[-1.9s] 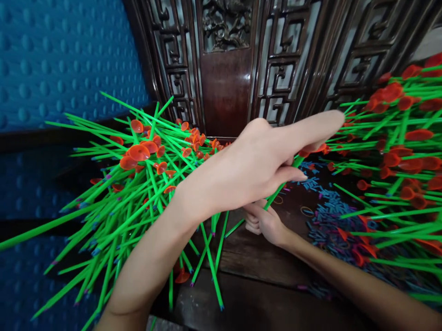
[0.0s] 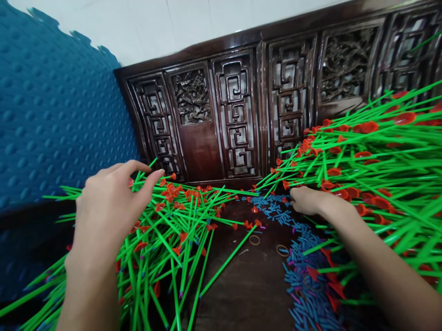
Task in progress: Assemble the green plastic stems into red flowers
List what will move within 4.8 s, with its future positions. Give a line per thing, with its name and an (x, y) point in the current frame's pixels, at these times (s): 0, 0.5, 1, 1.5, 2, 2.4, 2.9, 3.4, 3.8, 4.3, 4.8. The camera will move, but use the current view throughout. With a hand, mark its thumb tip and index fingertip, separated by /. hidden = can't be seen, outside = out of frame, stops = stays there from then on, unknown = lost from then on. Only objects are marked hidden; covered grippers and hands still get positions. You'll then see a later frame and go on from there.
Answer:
green stem with red cup: hidden hidden hidden (274, 194) (233, 191) (214, 190) (214, 193) (206, 187) (209, 186) (212, 190) (177, 184)
small purple plastic plug: hidden hidden hidden hidden hidden hidden hidden (256, 178) (253, 178) (255, 189) (244, 212)
left hand: (159, 172)/(147, 173) (192, 187)/(185, 191) (200, 190)/(195, 196) (205, 194)/(200, 196) (210, 208)/(215, 190) (204, 199)/(208, 193) (208, 202)/(208, 198) (206, 194)/(203, 193) (206, 194)/(203, 192) (202, 196)/(206, 193) (187, 185)/(194, 185)
right hand: (285, 208)/(288, 202) (284, 198)/(286, 202) (299, 205)/(286, 203) (270, 180)/(270, 179) (248, 194)/(246, 184) (264, 222)/(257, 225) (268, 228)/(260, 226) (261, 186)/(254, 185) (257, 182)/(251, 181) (254, 189)/(252, 190) (248, 245)/(238, 238)

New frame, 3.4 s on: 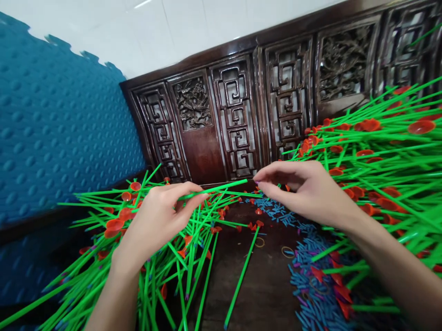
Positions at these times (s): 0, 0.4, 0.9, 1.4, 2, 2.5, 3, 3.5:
green stem with red cup: (207, 190) (210, 189) (213, 193) (180, 188) (199, 193) (196, 184) (218, 198) (224, 230)
green stem with red cup and blue tip: (242, 274) (242, 274) (242, 274) (242, 274) (234, 300) (211, 286) stops
small purple plastic plug: (255, 180) (252, 180) (253, 191) (244, 214) (232, 241) (225, 247) (228, 263) hidden
left hand: (208, 197)/(205, 196) (208, 197)/(205, 195) (204, 199)/(208, 196) (190, 189)/(196, 188) (196, 190)/(201, 188) (203, 196)/(207, 194) (215, 208)/(227, 198) (210, 203)/(222, 193)
right hand: (260, 188)/(254, 187) (255, 184)/(251, 184) (253, 191)/(252, 192) (251, 247)/(241, 240) (261, 267)/(246, 272) (241, 260)/(228, 248) (226, 246)/(234, 250) (234, 262)/(235, 263)

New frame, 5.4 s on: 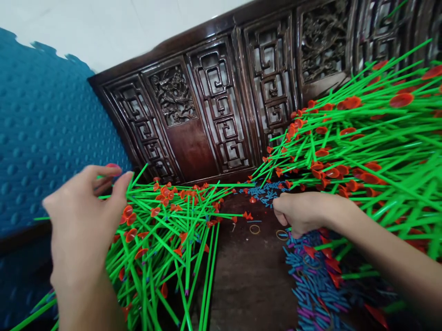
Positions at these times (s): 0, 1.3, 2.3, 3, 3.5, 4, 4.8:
green stem with red cup: hidden (217, 208) (193, 185) (114, 188) hidden hidden hidden
left hand: (136, 178)/(127, 177) (209, 228)/(204, 207) (177, 190)/(196, 181) (134, 177)/(117, 173) unknown
right hand: (301, 234)/(291, 230) (240, 176)/(239, 181) (275, 210)/(271, 209) unknown

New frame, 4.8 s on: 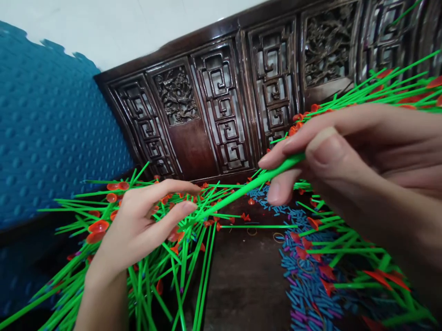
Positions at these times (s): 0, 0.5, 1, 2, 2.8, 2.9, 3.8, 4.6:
green stem with red cup: (231, 198) (189, 183) (190, 184) (193, 184) (193, 184) (193, 184) (215, 222) (216, 218)
small blue plastic plug: hidden hidden hidden (247, 185) (241, 173) (241, 172) (275, 231) hidden
left hand: (196, 204)/(200, 194) (180, 188)/(187, 184) (185, 191)/(189, 186) (186, 191)/(190, 186) (183, 191)/(189, 186) (184, 191)/(189, 186) (194, 219)/(204, 214) (184, 191)/(171, 158)
right hand: (307, 138)/(270, 158) (252, 211)/(248, 219) (271, 210)/(264, 214) (249, 190)/(250, 192) (249, 175)/(239, 180) (249, 175)/(239, 180) (276, 261)/(258, 216) (233, 267)/(236, 255)

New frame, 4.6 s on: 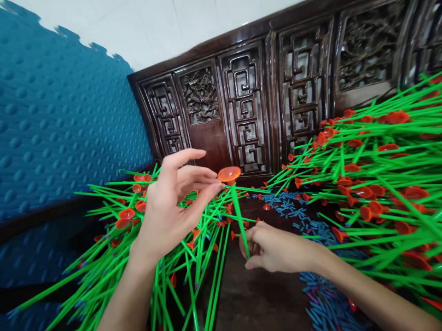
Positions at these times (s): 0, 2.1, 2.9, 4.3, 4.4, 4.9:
green stem with red cup: hidden (266, 240) (236, 177) (219, 179) (220, 178) (224, 182)
right hand: (249, 271)/(253, 260) (303, 243)/(291, 245) (276, 214)/(269, 199) (284, 175)/(285, 168) (283, 174)/(285, 169) (283, 176)/(281, 173)

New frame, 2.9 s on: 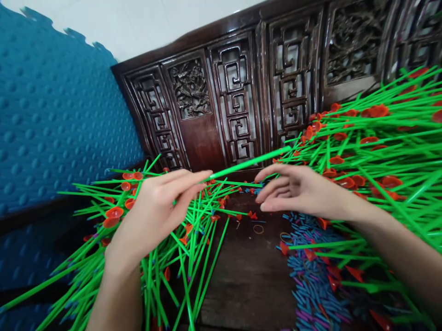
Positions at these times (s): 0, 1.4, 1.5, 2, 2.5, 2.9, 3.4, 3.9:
green stem with red cup: (224, 172) (208, 174) (209, 174) (213, 177) (212, 181) (189, 172) (223, 212) (237, 225)
left hand: (204, 189)/(215, 176) (194, 180)/(190, 181) (195, 180)/(191, 181) (199, 184)/(194, 183) (199, 186)/(196, 186) (187, 173)/(188, 163) (209, 185)/(198, 147) (231, 213)/(235, 205)
right hand: (263, 206)/(258, 193) (269, 168)/(271, 162) (268, 168)/(271, 163) (269, 170)/(266, 167) (266, 174)/(267, 170) (251, 206)/(248, 196) (244, 264)/(240, 259) (241, 264)/(243, 257)

